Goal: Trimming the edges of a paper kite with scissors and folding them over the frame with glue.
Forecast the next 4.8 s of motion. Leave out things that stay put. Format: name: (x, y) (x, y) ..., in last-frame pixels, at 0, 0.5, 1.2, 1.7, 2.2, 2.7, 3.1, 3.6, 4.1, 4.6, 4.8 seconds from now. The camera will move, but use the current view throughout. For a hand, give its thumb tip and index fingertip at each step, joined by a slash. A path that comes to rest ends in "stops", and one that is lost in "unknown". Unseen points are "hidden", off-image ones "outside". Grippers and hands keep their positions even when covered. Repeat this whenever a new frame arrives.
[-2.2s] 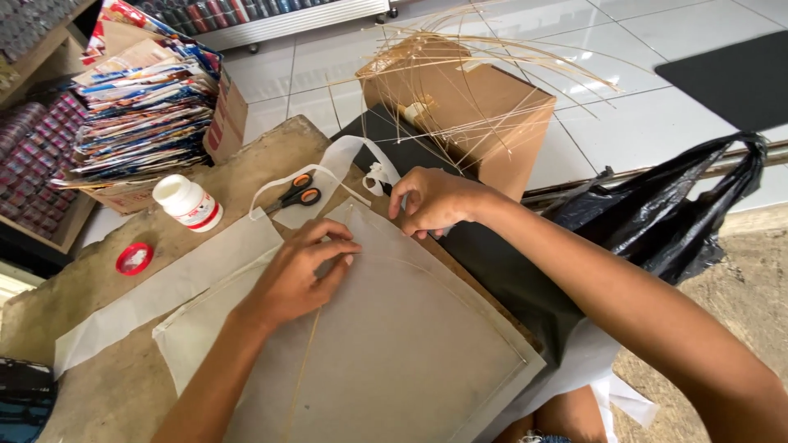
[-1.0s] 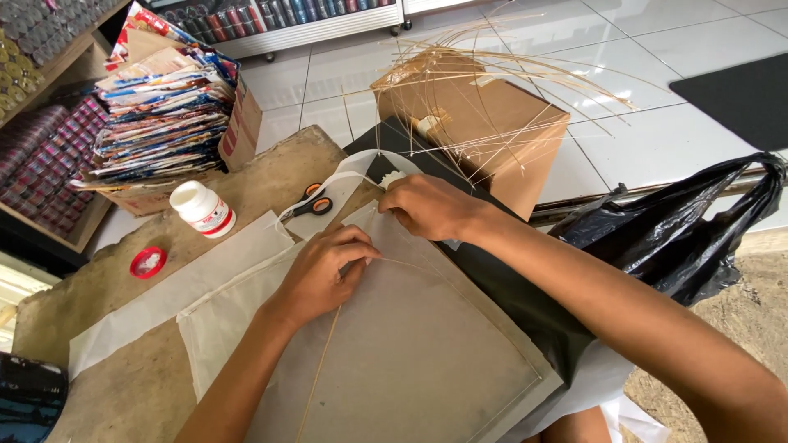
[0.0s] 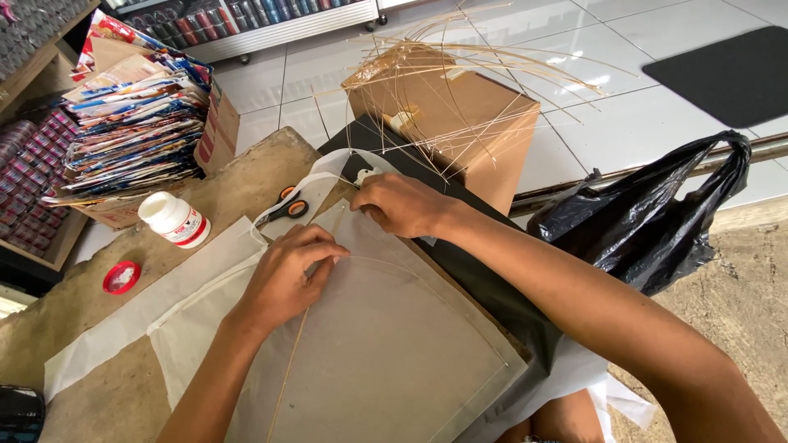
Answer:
left hand: (334, 257)/(345, 263) (329, 264)/(346, 263) (348, 300)/(358, 263) (346, 307)/(356, 265) (330, 324)/(334, 276) (339, 338)/(329, 273) (340, 346)/(328, 273) (332, 338)/(322, 271) (199, 257)/(181, 232) (196, 231)/(144, 205) (198, 236)/(159, 211)
right hand: (367, 209)/(359, 212) (367, 213)/(363, 215) (364, 215)/(358, 216) (361, 221)/(339, 229) (342, 264)/(337, 232) (347, 268)/(339, 230) (345, 270)/(332, 236) (305, 237)/(302, 227) (197, 232)/(187, 198) (183, 230)/(161, 199) (192, 235)/(170, 214)

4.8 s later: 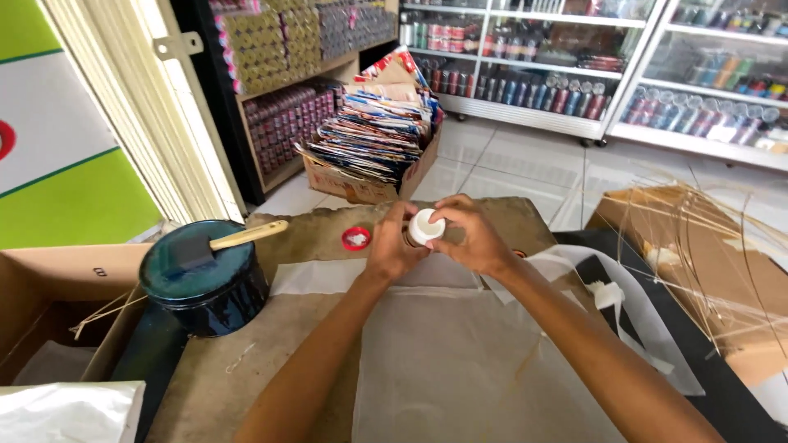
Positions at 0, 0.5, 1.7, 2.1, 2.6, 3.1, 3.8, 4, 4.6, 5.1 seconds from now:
left hand: (431, 248)/(418, 214) (430, 254)/(419, 219) (431, 255)/(422, 220) (432, 248)/(422, 216) (434, 251)/(430, 218) (432, 255)/(432, 222) (432, 253)/(431, 219) (431, 251)/(429, 216) (435, 243)/(406, 207) (609, 398)/(630, 395)
right hand: (431, 245)/(429, 221) (433, 255)/(428, 242) (436, 255)/(435, 242) (446, 259)/(450, 230) (456, 263)/(451, 240) (444, 262)/(442, 250) (442, 268)/(441, 246) (448, 264)/(448, 237) (545, 329)/(543, 292) (641, 419)/(635, 381)

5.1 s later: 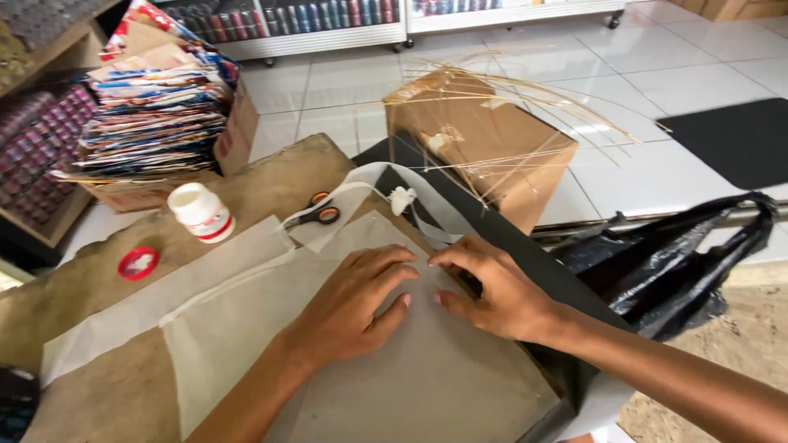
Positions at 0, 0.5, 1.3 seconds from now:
left hand: (403, 296)/(419, 284) (410, 315)/(439, 295) (402, 325)/(433, 304)
right hand: (441, 295)/(431, 266) (473, 327)/(461, 287) (487, 353)/(476, 300)

